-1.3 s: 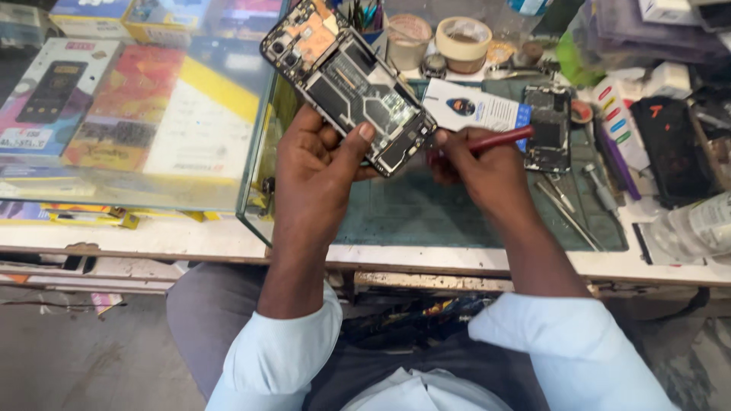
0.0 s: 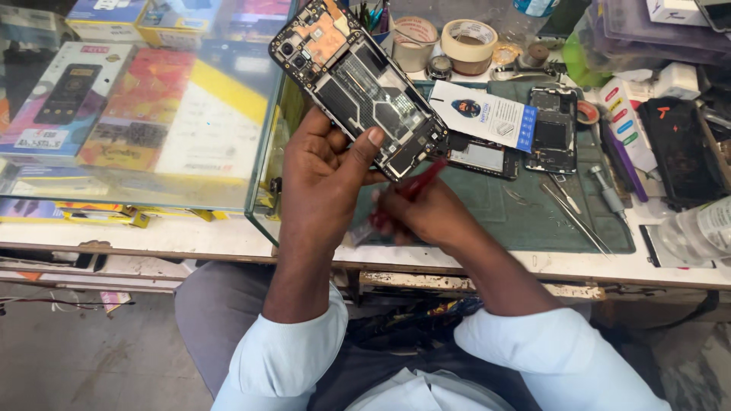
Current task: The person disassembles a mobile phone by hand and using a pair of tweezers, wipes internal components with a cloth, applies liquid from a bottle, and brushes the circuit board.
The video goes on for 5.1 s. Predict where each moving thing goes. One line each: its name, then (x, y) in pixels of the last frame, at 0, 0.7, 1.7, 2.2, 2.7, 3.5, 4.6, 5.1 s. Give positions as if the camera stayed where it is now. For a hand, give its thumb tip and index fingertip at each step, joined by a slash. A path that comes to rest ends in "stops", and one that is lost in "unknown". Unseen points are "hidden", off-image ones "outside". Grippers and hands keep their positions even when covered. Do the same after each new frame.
opened phone chassis with copper patch: (359, 91) (371, 95) (367, 97) (394, 125) (416, 167) (410, 187) (405, 189) (405, 190)
red-handled brush: (400, 202) (401, 209) (589, 257) (674, 204) (622, 139) (612, 150) stops
clear Relife spray bottle: (699, 233) (699, 233) (699, 233) (699, 233) (699, 233) (699, 233) (699, 233) outside
left hand: (377, 132)/(367, 101) (389, 134)/(379, 103) (384, 141)/(377, 110) (404, 163)/(400, 140) (420, 193)/(420, 176) (412, 212)/(414, 195) (402, 218)/(409, 198) (401, 219)/(409, 196)
right hand: (391, 192)/(391, 199) (389, 195)/(390, 211) (567, 251)/(565, 259) (642, 206)/(657, 179) (611, 158)/(632, 142) (595, 231)/(600, 218) (548, 266)/(554, 260) (690, 244)/outside

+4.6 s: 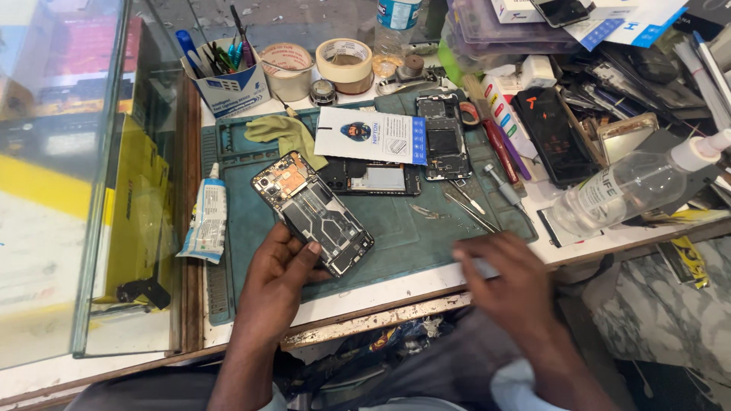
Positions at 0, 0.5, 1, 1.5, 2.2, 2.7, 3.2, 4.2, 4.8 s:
opened phone chassis with copper patch: (313, 213) (313, 215) (313, 214) (313, 216) (311, 217) (312, 217) (316, 209) (329, 209) (323, 208)
clear Relife spray bottle: (626, 190) (626, 189) (620, 188) (592, 189) stops
phone battery with pink pull tab: (567, 223) (567, 223) (567, 223) (567, 223) (577, 238) (583, 248) (468, 256) (318, 225) (318, 224)
left hand: (316, 245)/(319, 221) (315, 246)/(319, 219) (314, 244)/(321, 220) (314, 246)/(320, 223) (309, 247)/(316, 222) (310, 247)/(317, 222) (316, 244)/(316, 208) (330, 238)/(331, 211) (325, 238)/(325, 208)
right hand: (464, 255)/(467, 248) (573, 203)/(662, 176) (573, 210)/(639, 190) (546, 268)/(570, 233) (570, 261)/(588, 232) (610, 257)/(593, 241) (483, 274)/(478, 253) (353, 223)/(348, 192) (351, 219)/(342, 180)

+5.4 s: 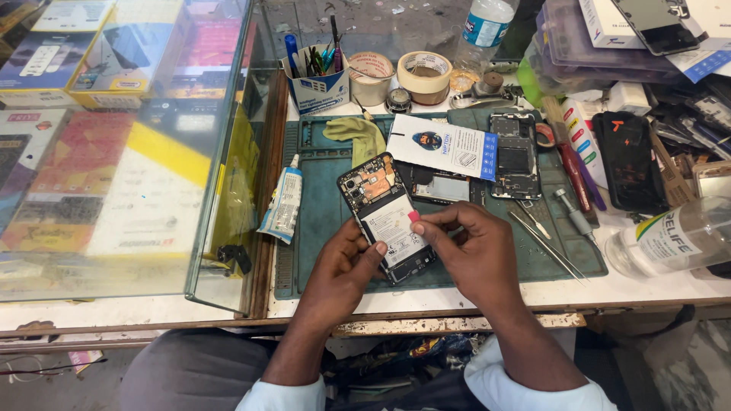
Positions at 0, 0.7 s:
phone battery with pink pull tab: (394, 229) (383, 239)
right hand: (417, 229)/(421, 221) (415, 235)/(416, 235)

